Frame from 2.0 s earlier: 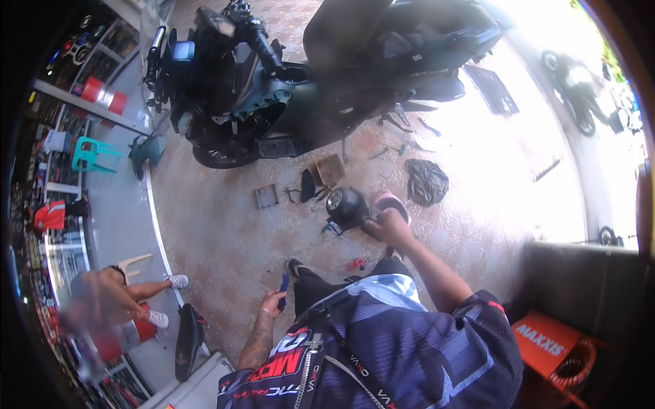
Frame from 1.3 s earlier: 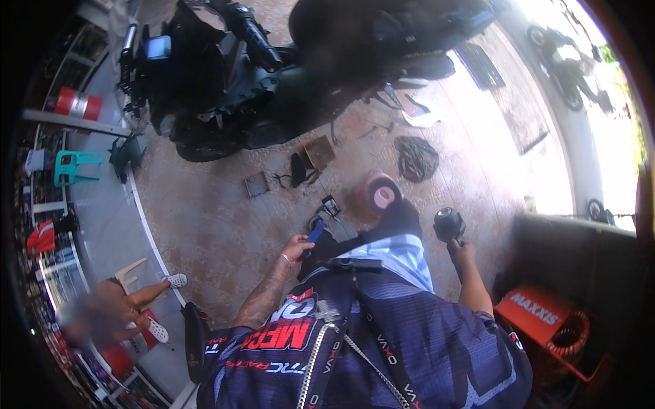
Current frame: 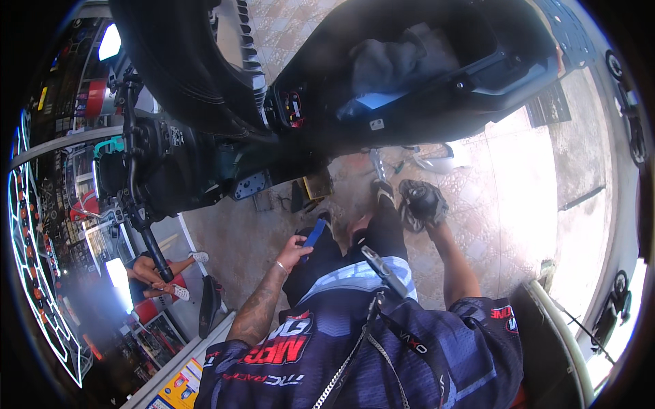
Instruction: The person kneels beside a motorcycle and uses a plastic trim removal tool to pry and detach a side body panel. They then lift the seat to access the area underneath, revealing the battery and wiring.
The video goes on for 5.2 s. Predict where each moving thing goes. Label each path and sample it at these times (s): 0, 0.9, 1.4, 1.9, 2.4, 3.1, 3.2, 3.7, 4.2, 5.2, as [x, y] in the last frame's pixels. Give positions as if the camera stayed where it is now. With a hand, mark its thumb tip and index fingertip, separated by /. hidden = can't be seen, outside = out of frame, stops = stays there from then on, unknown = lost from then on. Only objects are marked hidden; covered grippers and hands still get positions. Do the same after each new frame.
blue plastic trim tool: [313, 237] [337, 206] [345, 188] [354, 193] [343, 191] [353, 156] [352, 154] [341, 156] [339, 160] [325, 153]
black power driver: [422, 204] [420, 197] [433, 198] [446, 190] hidden hidden hidden hidden hidden hidden
left hand: [312, 250]/[306, 240] [335, 216]/[332, 208] [344, 197]/[341, 188] [354, 204]/[349, 194] [348, 202]/[341, 189] [324, 161]/[313, 151] [323, 157]/[312, 149] [320, 156]/[308, 148] [321, 153]/[306, 146] [322, 151]/[307, 145]
right hand: [425, 222]/[433, 225] [421, 218]/[426, 222] [419, 209]/[424, 213] [435, 196]/[442, 198] [347, 191]/[346, 187] [355, 161]/[355, 161] [354, 161]/[355, 161] [338, 162]/[341, 162] [340, 168]/[342, 164] [324, 162]/[324, 161]

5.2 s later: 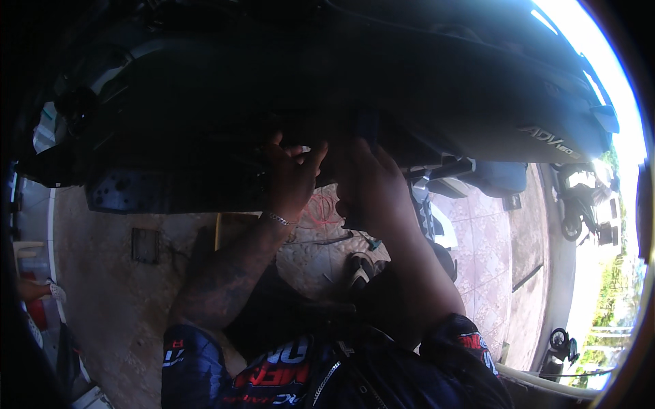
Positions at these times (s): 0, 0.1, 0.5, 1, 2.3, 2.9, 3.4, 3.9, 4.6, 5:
blue plastic trim tool: [365, 131] [368, 131] [366, 130] [365, 130] [393, 145] hidden hidden hidden hidden hidden
dark green side body panel: [317, 87] [317, 87] [317, 87] [312, 77] [300, 80] [286, 78] [289, 75] [286, 75] [294, 73] [291, 69]
left hand: [324, 147]/[282, 136] [325, 147]/[283, 135] [324, 144]/[285, 127] [304, 119]/[299, 111] [308, 106]/[310, 107] [314, 105]/[314, 105] [318, 105]/[317, 104] [319, 104]/[319, 102] stops
right hand: [356, 150]/[343, 156] [364, 143]/[347, 159] [355, 151]/[347, 160] [360, 143]/[347, 155] [390, 175]/[397, 159] [405, 127]/[417, 129] [395, 137]/[409, 110] [378, 128]/[392, 114] [379, 127]/[388, 113] [382, 132]/[395, 123]

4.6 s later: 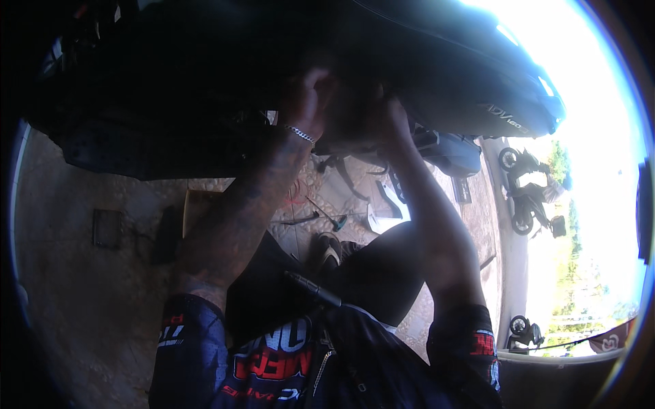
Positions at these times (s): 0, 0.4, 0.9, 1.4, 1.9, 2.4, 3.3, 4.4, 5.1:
dark green side body panel: [297, 49] [294, 45] [294, 52] [298, 47] [293, 39] [290, 44] [283, 55] [273, 57] [258, 53]
left hand: [322, 71]/[322, 71] [324, 72]/[323, 71] [323, 69]/[324, 70] [321, 70]/[323, 69] [320, 69]/[319, 67] [317, 71]/[320, 72] [291, 86]/[263, 79] [246, 85]/[204, 84] [206, 64]/[152, 63]
right hand: [366, 98]/[372, 90] [368, 104]/[377, 98] [377, 101]/[391, 101] [371, 98]/[384, 97] [374, 85]/[376, 86] [325, 103]/[326, 117] [250, 128]/[254, 122] [246, 98]/[242, 101] [245, 105]/[245, 103]

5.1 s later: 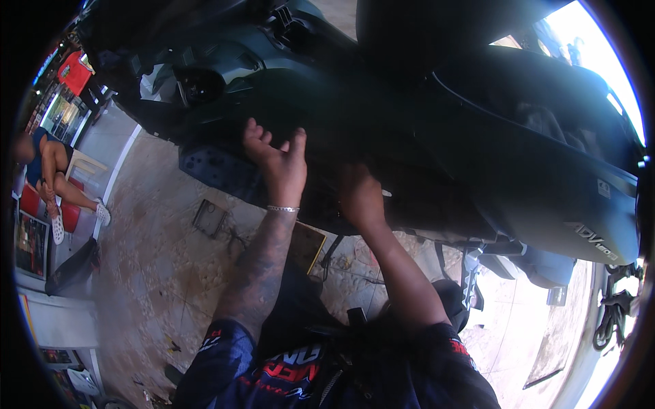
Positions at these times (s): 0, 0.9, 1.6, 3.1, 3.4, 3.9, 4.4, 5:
blue plastic trim tool: hidden [305, 99] [279, 34] hidden hidden hidden hidden hidden
black fuel door lid: hidden outside outside outside outside outside outside [286, 14]
dark green side body panel: [353, 128] [319, 127] [334, 118] [331, 112] stops
left hand: [302, 132]/[255, 120] [235, 70]/[230, 85] [233, 53]/[226, 55] [231, 46]/[232, 44] stops
right hand: [342, 172]/[345, 168] [322, 116]/[334, 125] [305, 46]/[282, 38] [267, 33]/[306, 36] [266, 25]/[293, 30] [273, 16]/[286, 10] outside [294, 26]/[317, 6]

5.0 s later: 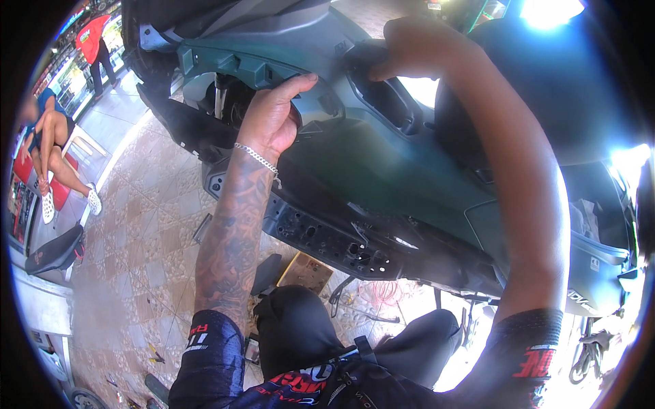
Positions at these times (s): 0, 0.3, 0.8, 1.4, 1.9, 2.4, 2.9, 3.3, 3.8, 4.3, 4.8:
black motorcycle seat: [553, 87] [553, 87] [553, 87] [553, 87] [553, 87] [553, 87] [553, 87] [542, 101] [558, 155] [535, 165] [534, 163]
black fuel door lid: [366, 54] [367, 57] [371, 53] [377, 59] [390, 59] [389, 61] [396, 63] [410, 26] stops
dark green side body panel: [399, 179] [396, 176] [398, 175] [403, 178] [402, 178] [404, 177] [404, 179] [411, 182] [418, 184] [407, 184] [400, 187]
left hand: [311, 77]/[309, 70] [312, 78]/[310, 70] [313, 77]/[312, 68] [312, 76]/[309, 67] [313, 76]/[311, 68] [314, 76]/[312, 68] [314, 78]/[312, 67] [311, 76]/[308, 63] [309, 75]/[310, 68] [306, 76]/[305, 67] [299, 74]/[294, 63]
right hand: [381, 76]/[403, 59] [388, 84]/[400, 64] [405, 74]/[424, 62] [403, 75]/[417, 63] [443, 79]/[440, 74] [441, 73]/[440, 68] [460, 74]/[459, 66] [623, 187]/[622, 185] [617, 224]/[617, 223] [622, 242]/[625, 236] [622, 239]/[628, 225]

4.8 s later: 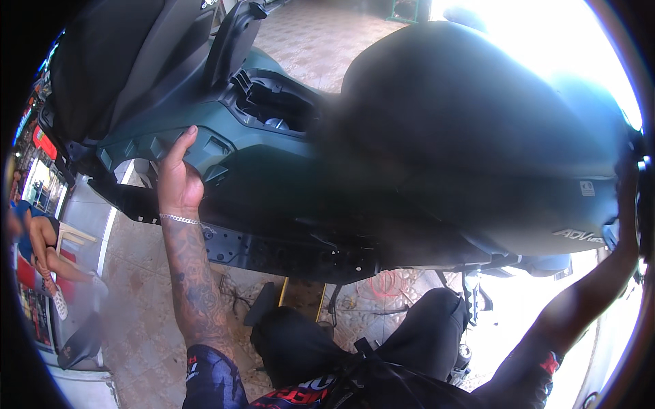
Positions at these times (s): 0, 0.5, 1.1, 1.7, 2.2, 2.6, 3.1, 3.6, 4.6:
blue plastic trim tool: hidden [273, 130] [217, 25] [284, 55] [327, 81] [352, 99] hidden hidden hidden
black fuel door lid: [233, 43] [233, 43] [225, 60] [265, 95] [272, 101] [277, 100] [276, 113] stops
dark green side body panel: [327, 189] [305, 197] [308, 177] [298, 180] [304, 187] [316, 186] [321, 188] [317, 182] [319, 182]
left hand: [190, 130]/[187, 120] [193, 131]/[189, 120] [195, 129]/[189, 117] [196, 128]/[197, 121] [195, 127]/[200, 120] [194, 127]/[198, 117] [181, 123]/[187, 116] [174, 121]/[178, 114] [182, 124]/[188, 117]
right hand: [609, 143]/[610, 124] [292, 147]/[289, 138] [242, 49]/[251, 41] [308, 117]/[308, 111] [312, 88]/[318, 94] [310, 102]/[317, 94] [289, 101]/[299, 90] [284, 105]/[294, 90] [273, 104]/[283, 84]

